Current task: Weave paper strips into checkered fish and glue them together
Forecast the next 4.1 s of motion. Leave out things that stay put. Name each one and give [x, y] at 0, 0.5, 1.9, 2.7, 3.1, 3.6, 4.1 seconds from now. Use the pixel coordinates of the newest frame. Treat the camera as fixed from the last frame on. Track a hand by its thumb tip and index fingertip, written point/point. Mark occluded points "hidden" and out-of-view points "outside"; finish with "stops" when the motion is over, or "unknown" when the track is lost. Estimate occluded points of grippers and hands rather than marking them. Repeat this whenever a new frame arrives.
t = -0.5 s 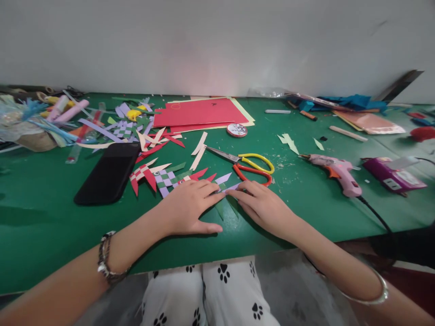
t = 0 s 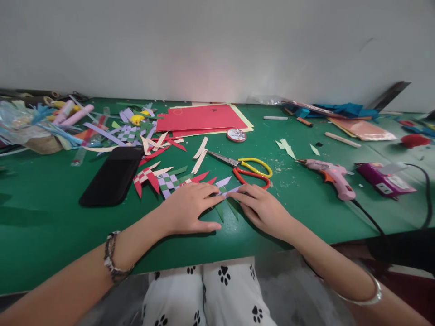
chain of checkered paper fish with tassel: [197, 184] [197, 184] [197, 184] [197, 184] [197, 184] [189, 184] [211, 140]
left hand: [220, 227]/[225, 199] [222, 226]/[225, 199] [217, 224]/[225, 198] [217, 219]/[222, 186] [170, 189]/[155, 168] [158, 171]/[159, 153] [188, 102]/[210, 63]
right hand: [243, 203]/[227, 196] [240, 203]/[226, 197] [235, 210]/[225, 197] [247, 199]/[234, 186] [352, 218]/[327, 225] unknown

